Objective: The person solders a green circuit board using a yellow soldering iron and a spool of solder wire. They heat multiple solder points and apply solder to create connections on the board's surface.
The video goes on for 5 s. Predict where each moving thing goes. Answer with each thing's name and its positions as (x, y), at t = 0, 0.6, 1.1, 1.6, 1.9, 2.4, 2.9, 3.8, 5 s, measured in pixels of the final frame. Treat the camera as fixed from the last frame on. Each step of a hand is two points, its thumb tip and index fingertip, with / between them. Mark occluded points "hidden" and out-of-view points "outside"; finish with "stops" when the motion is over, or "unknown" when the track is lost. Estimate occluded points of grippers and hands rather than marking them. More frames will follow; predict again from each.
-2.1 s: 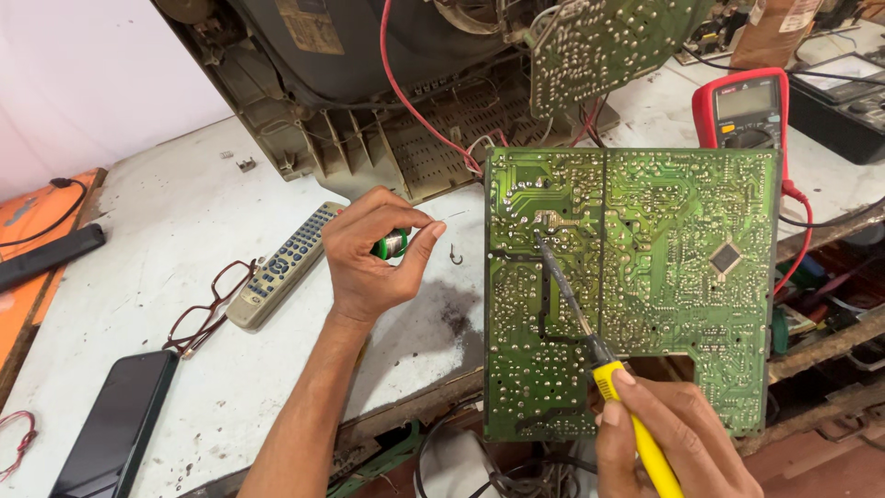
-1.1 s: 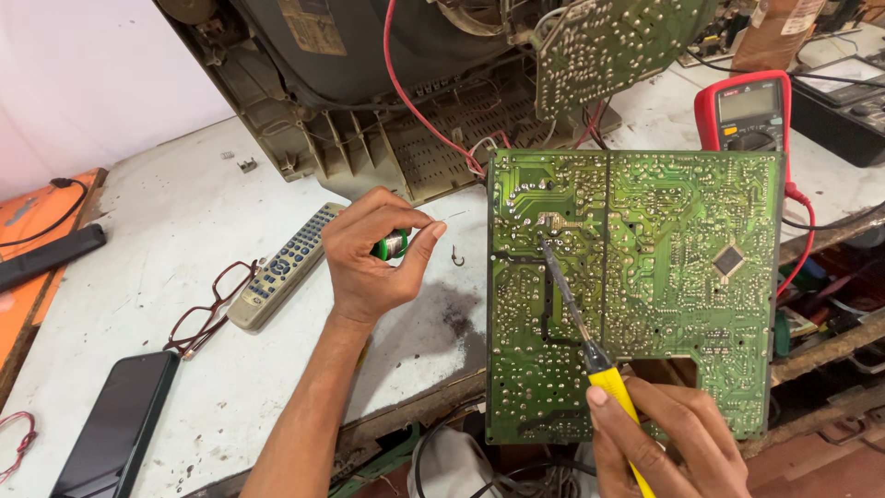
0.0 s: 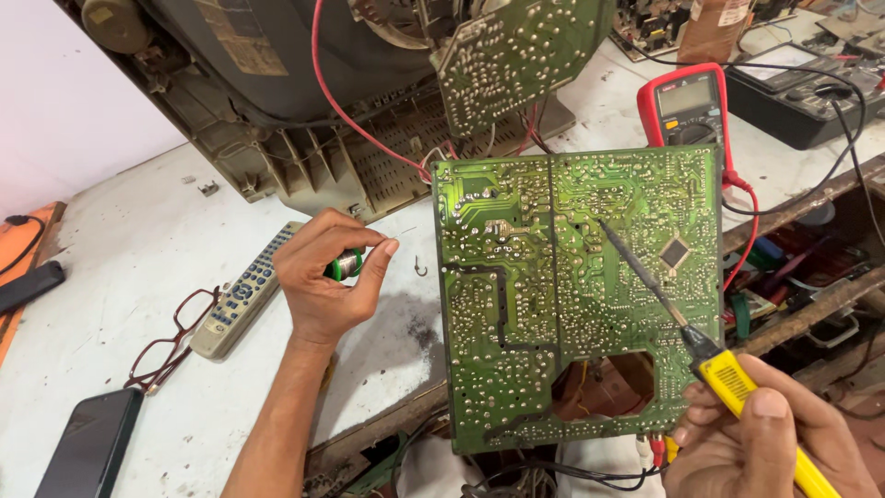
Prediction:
yellow soldering iron: (716, 368) (709, 373) (683, 374) (671, 370) (672, 371) (671, 372) (672, 372) (670, 373) (668, 383)
right hand: (780, 392)/(753, 378) (770, 394)/(745, 374) (744, 377)/(720, 375) (726, 378)/(701, 369) (727, 376)/(701, 371) (728, 379)/(704, 373) (726, 378)/(702, 372) (725, 378)/(700, 375) (718, 393)/(705, 386)

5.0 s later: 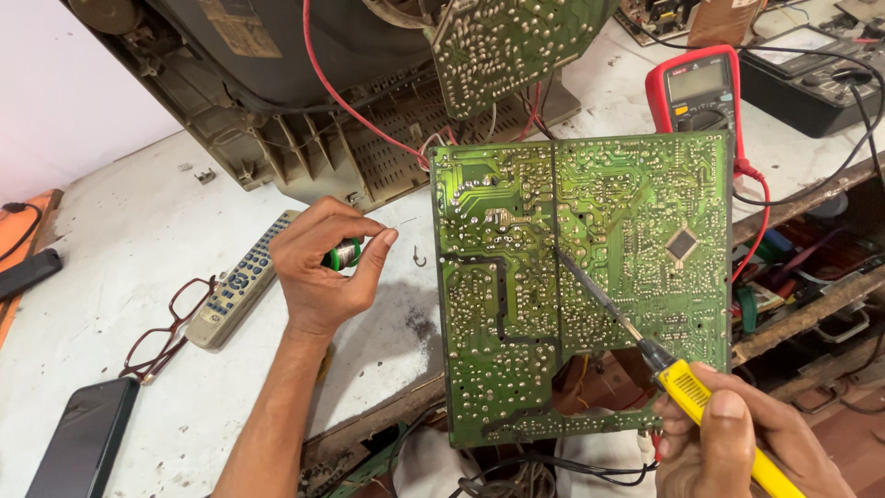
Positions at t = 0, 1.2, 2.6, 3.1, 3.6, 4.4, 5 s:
yellow soldering iron: (675, 376) (674, 364) (648, 364) (759, 358) (768, 366) (759, 370) (818, 414)
right hand: (728, 388)/(713, 380) (724, 386)/(703, 362) (676, 392)/(679, 365) (835, 400)/(804, 376) (850, 385)/(801, 379) (833, 398)/(785, 390) (875, 424)/(841, 426)

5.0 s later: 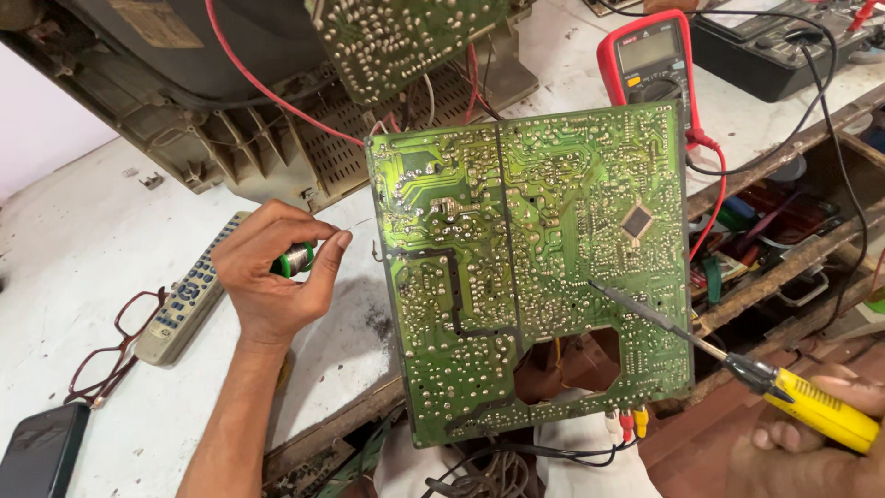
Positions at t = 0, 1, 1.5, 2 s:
yellow soldering iron: (781, 387) (747, 373) (746, 374) (765, 376)
right hand: (835, 394)/(804, 398) outside/(801, 378) outside/(796, 382) (857, 376)/(801, 380)

